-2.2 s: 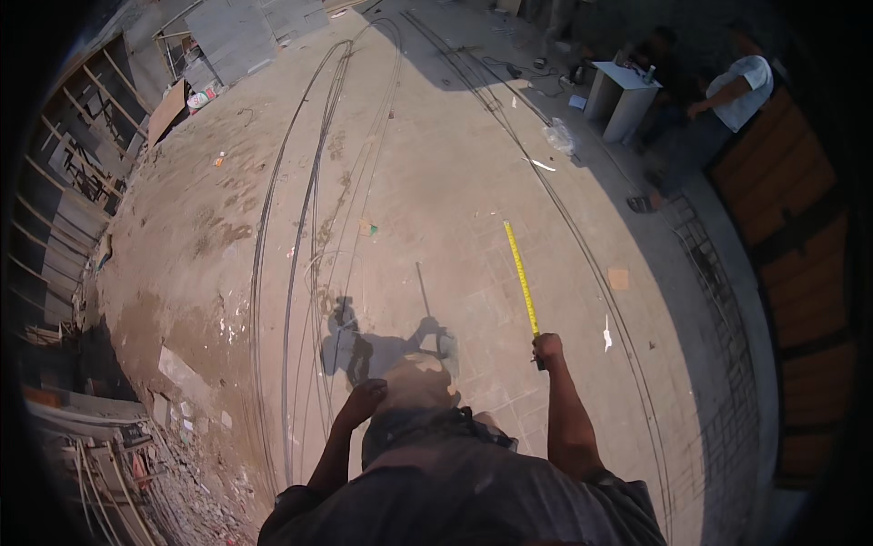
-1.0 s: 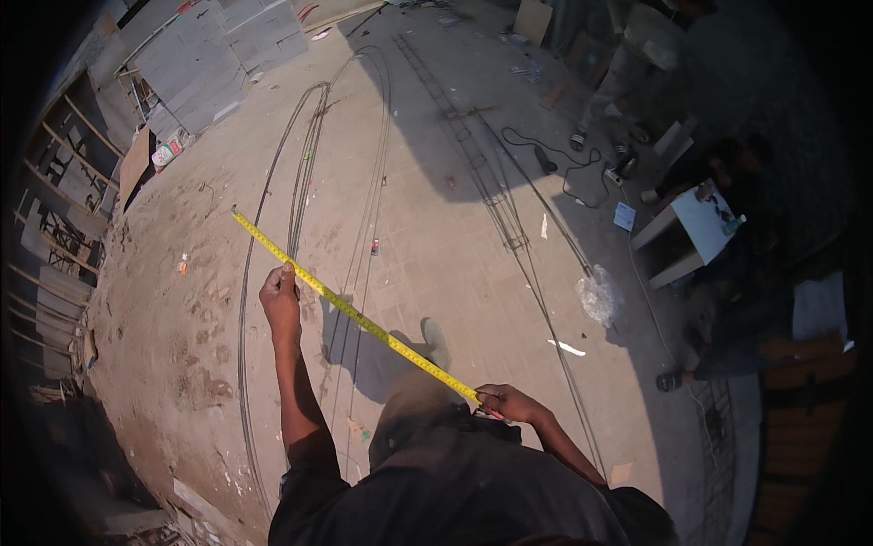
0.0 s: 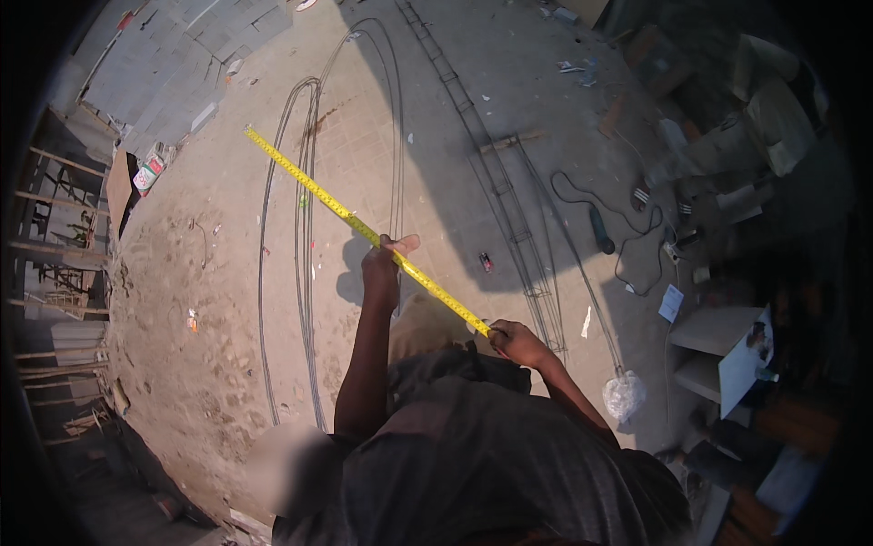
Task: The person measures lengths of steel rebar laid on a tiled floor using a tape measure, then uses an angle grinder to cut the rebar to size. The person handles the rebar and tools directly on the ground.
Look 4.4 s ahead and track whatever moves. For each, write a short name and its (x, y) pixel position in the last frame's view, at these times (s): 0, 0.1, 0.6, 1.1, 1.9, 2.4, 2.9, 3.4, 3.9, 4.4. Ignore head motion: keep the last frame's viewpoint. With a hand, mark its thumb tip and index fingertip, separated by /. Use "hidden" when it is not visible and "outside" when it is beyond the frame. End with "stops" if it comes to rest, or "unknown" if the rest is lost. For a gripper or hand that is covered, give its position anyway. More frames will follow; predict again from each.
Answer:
red and black tape measure with yellow blade: (496, 339) (491, 309) (491, 180) (500, 147) (457, 59) (441, 27) (439, 27) (434, 20) (435, 22) (439, 28)
left hand: (386, 239)/(405, 249) (368, 195)/(386, 206) (325, 32)/(336, 35) (362, 2)/(367, 16) (324, 94)/(326, 102) (334, 92)/(333, 99) (336, 68)/(338, 77) (335, 80)/(339, 91) (337, 75)/(338, 84) (338, 70)/(339, 80)
right hand: (493, 335)/(490, 336) (487, 306)/(485, 308) (506, 232)/(502, 242) (503, 152)/(506, 162) (452, 55)/(452, 57) (436, 25)/(437, 27) (433, 24)/(435, 27) (430, 18)/(432, 21) (431, 19)/(434, 22) (433, 26)/(434, 29)

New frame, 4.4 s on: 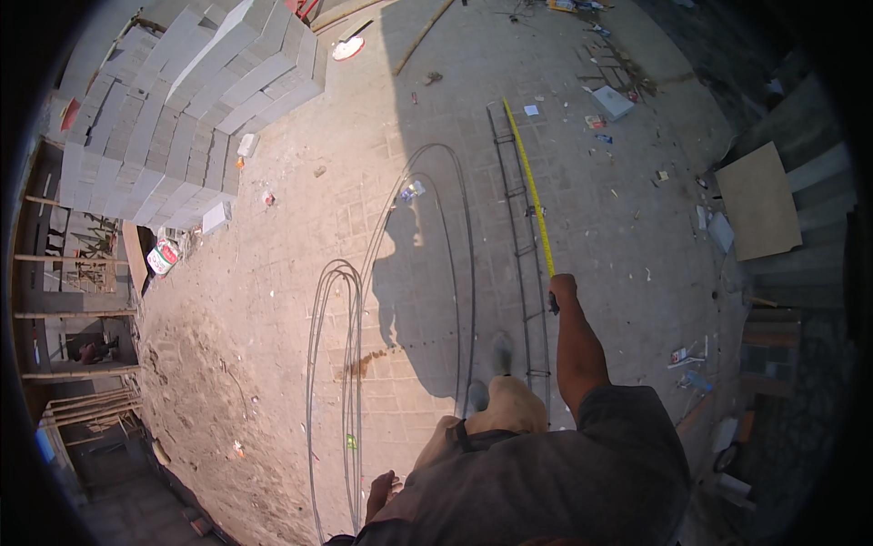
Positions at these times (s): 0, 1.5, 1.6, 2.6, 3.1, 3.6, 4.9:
red and black tape measure with yellow blade: (555, 295) (534, 505) (529, 512) outside outside outside outside
left hand: (395, 474)/(396, 474) (377, 380)/(371, 378) (388, 378)/(382, 375) (534, 540)/(534, 534) (500, 539)/(498, 533) outside outside
right hand: (548, 284)/(548, 288) (532, 508)/(534, 504) (528, 514)/(530, 510) outside outside outside outside

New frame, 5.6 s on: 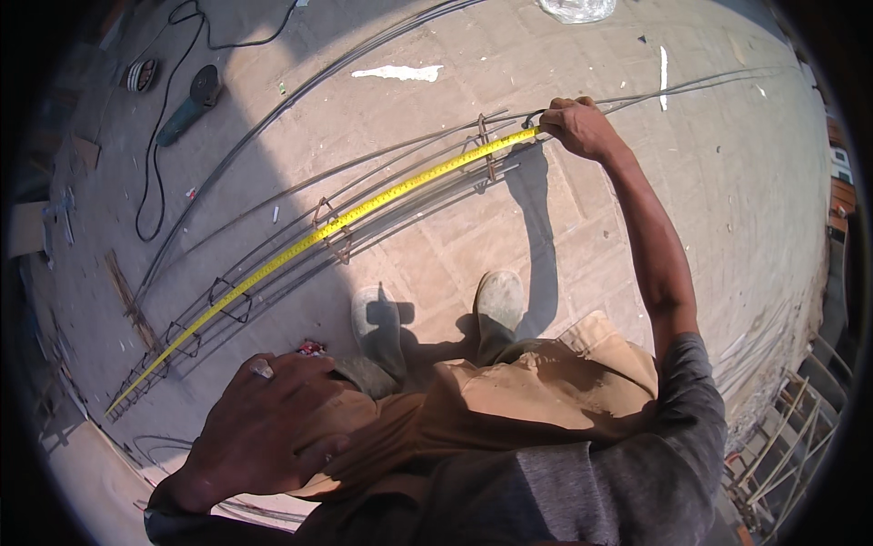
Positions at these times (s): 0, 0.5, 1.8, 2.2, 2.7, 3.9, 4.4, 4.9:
red and black tape measure with yellow blade: (548, 126) (540, 116) (544, 114) (551, 121) (548, 109) (528, 112) (540, 117) (541, 118)
left hand: (341, 447)/(342, 390) (350, 448)/(350, 393) (414, 276)/(412, 266) (426, 184)/(409, 170) (423, 172)/(411, 174) (395, 185)/(385, 185) stops
right hand: (549, 127)/(548, 128) (542, 116)/(542, 120) (549, 113)/(546, 117) (546, 117)/(544, 116) (559, 101)/(565, 106) (540, 114)/(540, 117) stops

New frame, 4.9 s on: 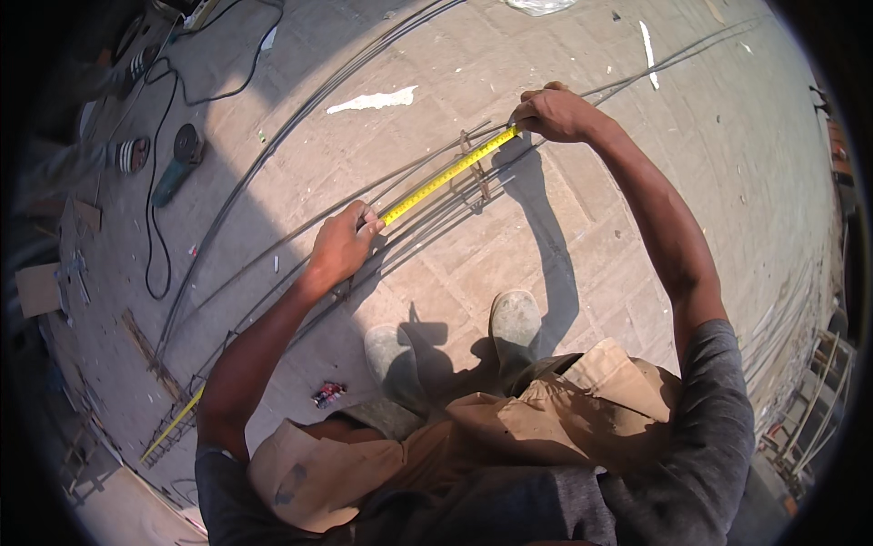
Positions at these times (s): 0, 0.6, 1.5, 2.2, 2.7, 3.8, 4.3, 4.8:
red and black tape measure with yellow blade: (524, 124) (524, 125) (523, 124) (562, 110) (557, 106) (570, 109) (607, 124) (559, 175)
left hand: (376, 225)/(368, 224) (376, 225)/(369, 224) (377, 222)/(368, 222) (375, 221)/(368, 223) (378, 221)/(368, 226) (398, 206)/(388, 203) (412, 214)/(400, 211) (439, 262)/(440, 270)
right hand: (525, 124)/(526, 126) (524, 125)/(527, 127) (523, 125)/(524, 125) (559, 113)/(557, 112) (560, 110)/(552, 111) (575, 104)/(581, 107) (601, 118)/(605, 115) (559, 170)/(560, 163)

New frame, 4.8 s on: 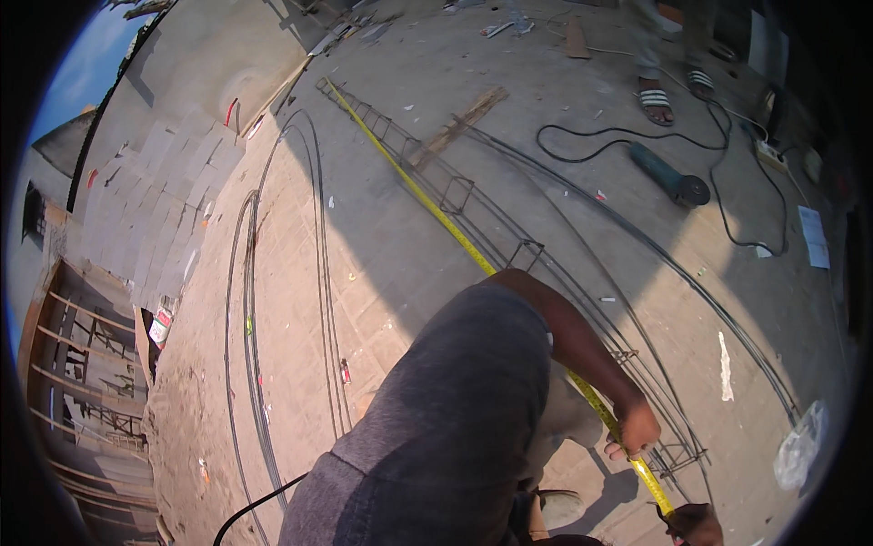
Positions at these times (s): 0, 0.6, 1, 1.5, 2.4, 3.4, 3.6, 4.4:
red and black tape measure with yellow blade: (679, 523) (628, 503) (611, 511) (611, 502) (612, 490) (643, 483) (634, 464) (650, 534)
left hand: (628, 458)/(617, 456) (589, 456)/(575, 451) (580, 451)/(566, 436) (580, 441)/(563, 433) (597, 435)/(578, 430) (595, 381)/(579, 373) (595, 396)/(579, 387) (591, 422)/(576, 413)
right hand: (674, 520)/(676, 518) (618, 506)/(611, 495) (602, 508)/(596, 501) (601, 495)/(599, 494) (614, 483)/(611, 480) (631, 480)/(632, 476) (628, 462)/(625, 466) (643, 512)/(637, 515)

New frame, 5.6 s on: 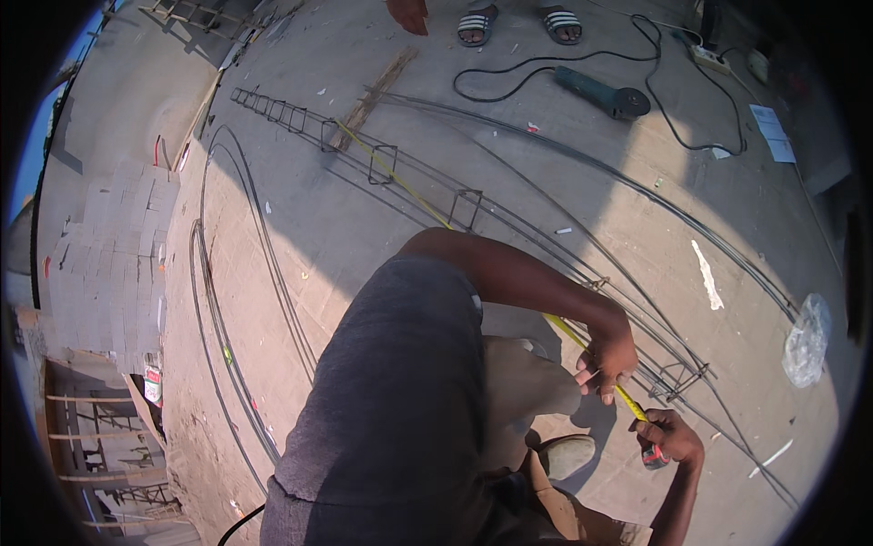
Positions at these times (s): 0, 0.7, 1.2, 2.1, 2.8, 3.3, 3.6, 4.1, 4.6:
red and black tape measure with yellow blade: (653, 449) (641, 454) (660, 474) (645, 478) (662, 475) (645, 475) (632, 458) (617, 433) (583, 425)
left hand: (605, 395)/(593, 385) (552, 326)/(547, 319) (568, 346)/(554, 336) (592, 367)/(583, 359) (597, 365)/(589, 355) (621, 384)/(614, 365) (641, 385)/(628, 383) (640, 374)/(630, 377) (623, 401)/(622, 409)
right hand: (641, 430)/(641, 436) (631, 429)/(627, 434) (644, 452)/(642, 454) (635, 460)/(628, 464) (649, 455)/(643, 454) (643, 450)/(634, 454) (635, 426)/(623, 435) (627, 401)/(611, 412) (609, 429)/(623, 404)

